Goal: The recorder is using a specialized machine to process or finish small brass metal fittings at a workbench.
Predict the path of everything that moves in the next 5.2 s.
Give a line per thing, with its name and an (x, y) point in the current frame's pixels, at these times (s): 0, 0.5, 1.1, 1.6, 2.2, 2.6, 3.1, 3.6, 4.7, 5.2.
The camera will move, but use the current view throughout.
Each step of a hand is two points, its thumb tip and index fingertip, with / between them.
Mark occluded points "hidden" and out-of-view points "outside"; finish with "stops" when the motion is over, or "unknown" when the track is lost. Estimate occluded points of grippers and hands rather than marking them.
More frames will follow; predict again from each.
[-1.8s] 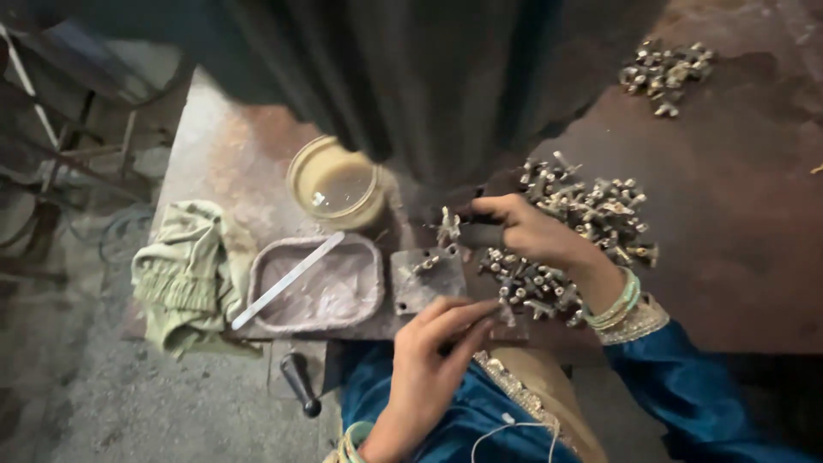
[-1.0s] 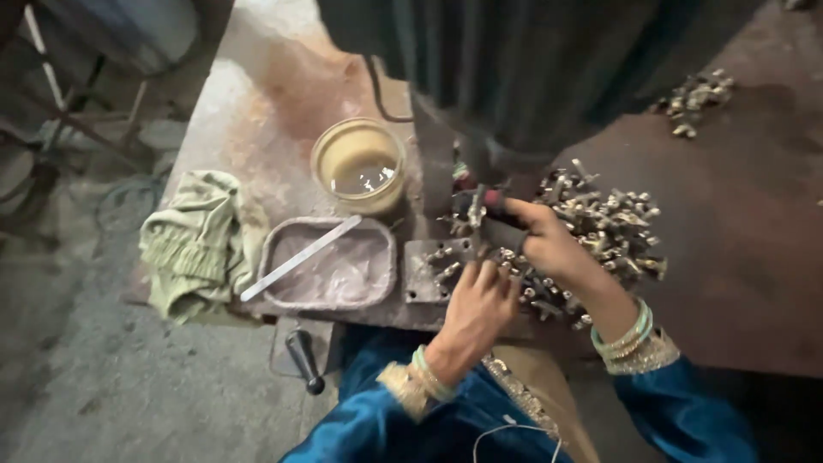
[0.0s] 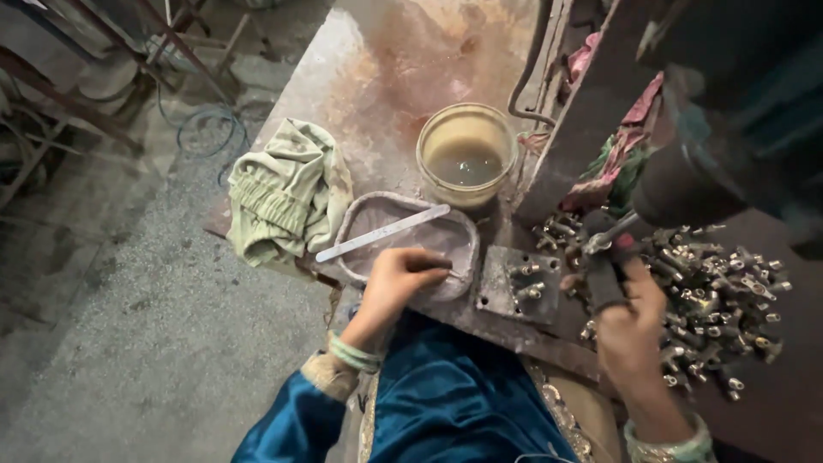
brass valve fitting: (597, 243) (598, 238) (597, 231) (598, 237) (590, 255) (544, 298) (481, 178) hidden hidden hidden
brass valve fitting: (525, 270) (525, 270) (525, 270) (524, 275) (524, 281) (546, 273) (571, 262) (596, 252) (575, 261) (596, 237)
brass valve fitting: hidden hidden hidden hidden hidden hidden hidden hidden (563, 352) (569, 326)
small metal pin: (455, 275) (504, 303) (519, 302) hidden hidden hidden hidden hidden hidden hidden
left hand: (444, 280)/(447, 269) (499, 316)/(498, 304) (518, 312)/(518, 299) (520, 286)/(533, 262) (534, 304)/(527, 267) (515, 296)/(550, 267) (480, 205)/(479, 166) (596, 273)/(584, 240) (579, 371)/(580, 351) (559, 347)/(594, 320)
right hand: (601, 297)/(591, 253) (600, 286)/(593, 241) (604, 280)/(598, 232) (604, 292)/(599, 241) (594, 288)/(586, 250) (581, 332)/(574, 285) (575, 337)/(554, 296) (588, 286)/(592, 254) (605, 272)/(581, 243) (611, 269)/(588, 240)

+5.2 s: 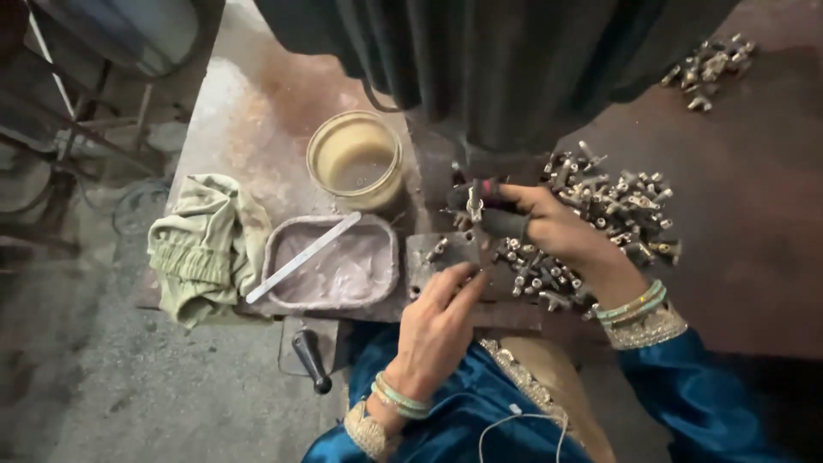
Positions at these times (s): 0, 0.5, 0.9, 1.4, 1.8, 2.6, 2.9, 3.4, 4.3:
brass valve fitting: (475, 203) (477, 204) (481, 196) (475, 207) (472, 209) (480, 212) (480, 216) (471, 220) (477, 212)
brass valve fitting: (489, 289) (485, 267) (485, 264) (475, 298) (468, 279) (430, 271) stops
small metal pin: hidden hidden hidden hidden hidden hidden hidden (372, 281) (423, 289)
left hand: (463, 308)/(482, 275) (463, 316)/(487, 283) (469, 307)/(488, 287) (463, 300)/(474, 279) (464, 311)/(483, 280) (437, 312)/(444, 291) (360, 294)/(364, 281) (361, 291)/(364, 282) (429, 294)/(423, 281)
right hand: (488, 227)/(465, 207) (487, 227)/(465, 210) (496, 231)/(474, 212) (497, 230)/(470, 210) (494, 231)/(469, 210) (494, 246)/(489, 217) (493, 260)/(480, 221) (478, 254)/(465, 220) (484, 246)/(468, 219)

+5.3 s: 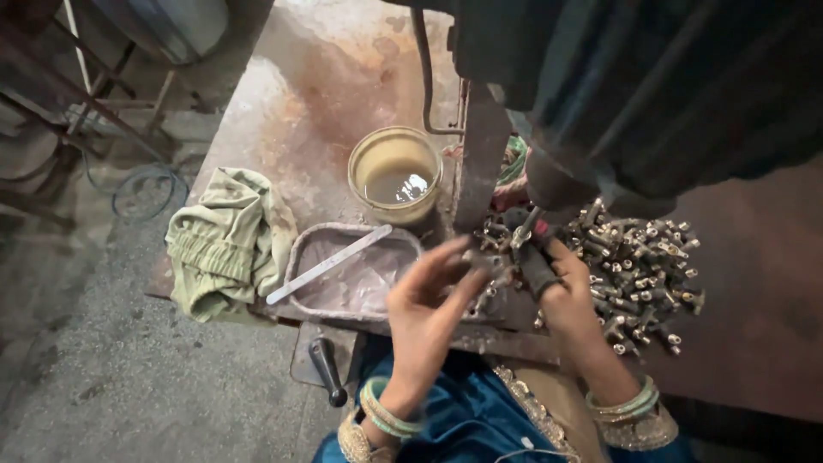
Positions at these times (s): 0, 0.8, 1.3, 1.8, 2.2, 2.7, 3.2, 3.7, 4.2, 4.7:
brass valve fitting: (521, 235) (425, 192) hidden hidden hidden hidden hidden hidden hidden hidden
brass valve fitting: (473, 261) (507, 244) (524, 235) (496, 239) (493, 236) (508, 235) (517, 229) (507, 236) (508, 229) (519, 233)
brass valve fitting: hidden hidden hidden hidden hidden (575, 337) (567, 295) (541, 305) (503, 298) (464, 291)
left hand: (478, 280)/(463, 240) (433, 229)/(426, 201) (518, 259)/(513, 229) (548, 280)/(542, 263) (569, 289)/(569, 275) (538, 351)/(541, 329) (513, 327)/(538, 299) (494, 329)/(518, 298) (497, 309)/(504, 283) (435, 308)/(437, 293)
right hand: (537, 268)/(527, 237) (533, 323)/(504, 288) (525, 271)/(523, 242) (543, 275)/(543, 242) (536, 277)/(526, 230) (529, 257)/(505, 240) (537, 257)/(509, 239) (537, 256)/(509, 237) (526, 252)/(504, 230) (535, 279)/(523, 243)

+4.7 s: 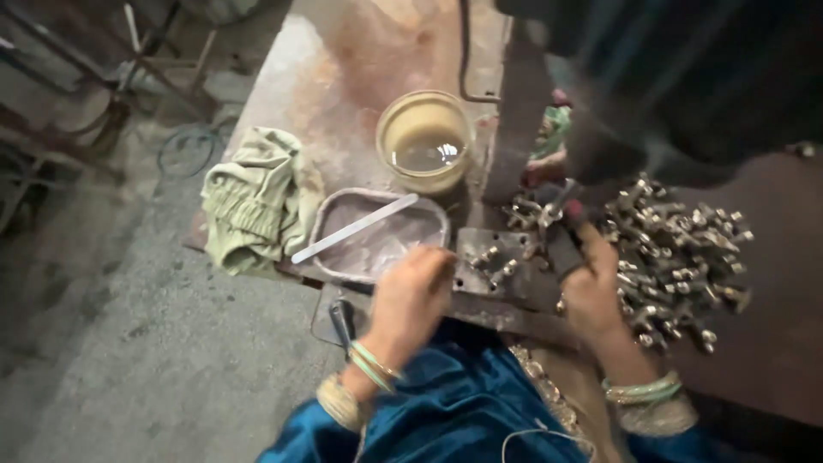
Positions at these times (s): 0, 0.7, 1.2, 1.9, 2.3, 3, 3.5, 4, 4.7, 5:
brass valve fitting: (485, 257) (485, 257) (485, 257) (477, 252) (476, 266) (517, 275) (533, 247) (545, 224) (529, 219) (517, 227)
small metal pin: hidden (431, 267) (480, 292) hidden hidden hidden hidden hidden hidden hidden
left hand: (457, 282)/(460, 268) (417, 274)/(422, 267) (481, 301)/(481, 287) (479, 268)/(474, 246) (475, 280)/(470, 252) (498, 265)/(498, 245) (524, 261)/(521, 233) (534, 238)/(506, 189) (629, 244)/(653, 220) (562, 300)/(567, 281)
right hand: (563, 261)/(553, 223) (558, 263)/(547, 217) (553, 246)/(542, 213) (555, 245)/(547, 208) (557, 249)/(552, 215) (553, 307)/(532, 268) (551, 289)/(543, 245) (546, 257)/(551, 222) (542, 264)/(542, 222) (553, 252)/(544, 216)

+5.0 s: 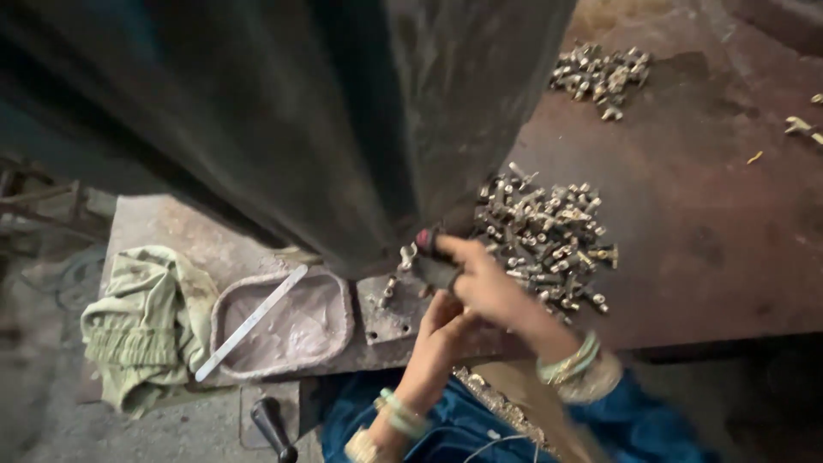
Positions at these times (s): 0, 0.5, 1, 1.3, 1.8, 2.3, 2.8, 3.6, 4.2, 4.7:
brass valve fitting: (408, 257) (418, 234) (415, 242) (427, 229) (430, 232) (425, 241) (417, 246) (423, 232) (425, 228) (437, 220)
brass valve fitting: hidden hidden hidden (400, 305) (412, 322) (424, 339) (448, 362) (427, 321) (412, 294) (412, 294)
left hand: (466, 310)/(467, 291) (425, 339)/(435, 309) (450, 282)/(452, 274) (475, 255)/(475, 256) (417, 314)/(409, 295) (423, 350)/(419, 338) (444, 363)/(446, 347) (430, 336)/(445, 303) (455, 302)/(454, 286) (327, 319)/(329, 309)
right hand: (439, 272)/(421, 242) (438, 266)/(412, 245) (437, 258)/(412, 243) (449, 249)/(425, 232) (451, 253)/(426, 236) (445, 259)/(414, 239) (451, 259)/(416, 243) (443, 256)/(416, 238) (448, 254)/(417, 228) (454, 266)/(445, 226)

